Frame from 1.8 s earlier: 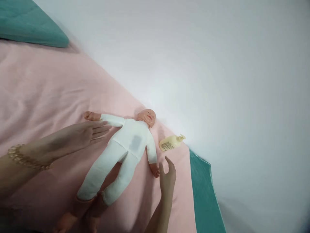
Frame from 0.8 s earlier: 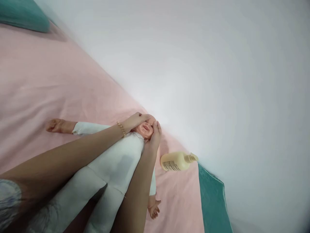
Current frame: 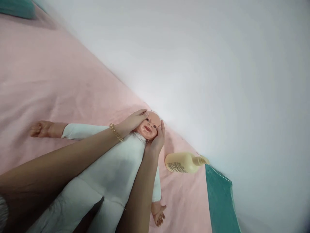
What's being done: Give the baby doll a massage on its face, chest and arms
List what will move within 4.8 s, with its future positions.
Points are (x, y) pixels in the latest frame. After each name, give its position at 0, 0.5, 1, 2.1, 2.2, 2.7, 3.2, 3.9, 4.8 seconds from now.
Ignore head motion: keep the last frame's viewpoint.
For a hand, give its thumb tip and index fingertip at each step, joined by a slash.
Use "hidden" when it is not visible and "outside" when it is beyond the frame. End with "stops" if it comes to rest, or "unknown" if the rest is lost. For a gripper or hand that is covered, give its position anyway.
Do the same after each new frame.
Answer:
left hand: (150, 113)/(151, 112) (153, 113)/(151, 113) (154, 118)/(149, 113) (155, 112)/(150, 114) (156, 117)/(149, 113) (153, 114)/(149, 112) (150, 112)/(151, 112) (153, 118)/(148, 112) (156, 115)/(148, 112)

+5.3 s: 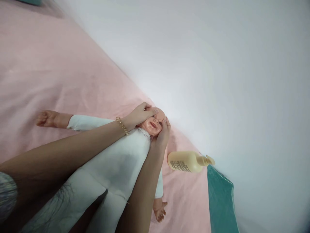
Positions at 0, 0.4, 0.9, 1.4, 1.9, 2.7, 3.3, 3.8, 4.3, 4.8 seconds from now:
left hand: (156, 110)/(152, 108) (154, 107)/(154, 108) (158, 109)/(153, 109) (157, 112)/(152, 108) (154, 107)/(154, 108) (158, 114)/(152, 108) (153, 107)/(154, 109) (151, 106)/(150, 107) (154, 129)/(153, 109) (151, 128)/(151, 107)
right hand: (164, 118)/(165, 117) (165, 120)/(166, 116) (164, 117)/(164, 115) (164, 118)/(163, 116) (165, 122)/(166, 116) (163, 116)/(165, 117) (166, 122)/(166, 117) (168, 125)/(165, 120) (156, 130)/(165, 125) (151, 129)/(165, 126)

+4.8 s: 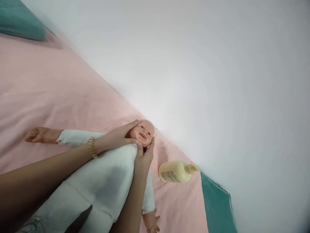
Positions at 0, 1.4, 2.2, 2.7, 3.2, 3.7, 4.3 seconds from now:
left hand: (139, 139)/(140, 119) (139, 137)/(141, 121) (140, 134)/(140, 120) (139, 136)/(138, 119) (135, 130)/(137, 119) (139, 139)/(140, 121) (136, 130)/(138, 119)
right hand: (140, 140)/(154, 136) (141, 140)/(154, 136) (142, 139)/(153, 136) (142, 140)/(153, 136) (150, 142)/(153, 135) (140, 139)/(153, 136) (150, 140)/(153, 135)

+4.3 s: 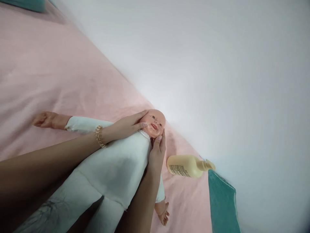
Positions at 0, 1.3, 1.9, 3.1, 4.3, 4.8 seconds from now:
left hand: (146, 121)/(148, 109) (147, 120)/(148, 111) (150, 131)/(151, 111) unknown
right hand: (161, 133)/(163, 128) (160, 133)/(164, 128) (151, 132)/(163, 128) (150, 132)/(164, 128) (162, 134)/(163, 128) (213, 170)/(204, 152)

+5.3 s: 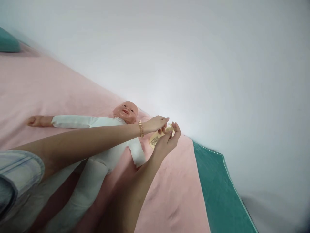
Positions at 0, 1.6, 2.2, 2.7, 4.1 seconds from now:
right hand: (173, 130)/(177, 121) (123, 112)/(126, 102) (120, 133)/(124, 125) (129, 136)/(132, 129) (129, 136)/(133, 130)

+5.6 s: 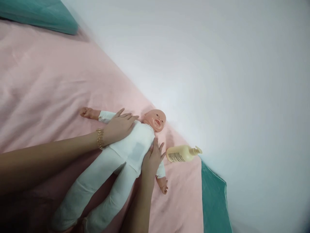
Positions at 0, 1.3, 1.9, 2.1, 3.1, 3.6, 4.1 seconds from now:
right hand: (152, 147)/(154, 137) (150, 147)/(151, 137) (139, 143)/(145, 132) (142, 143)/(150, 134) unknown

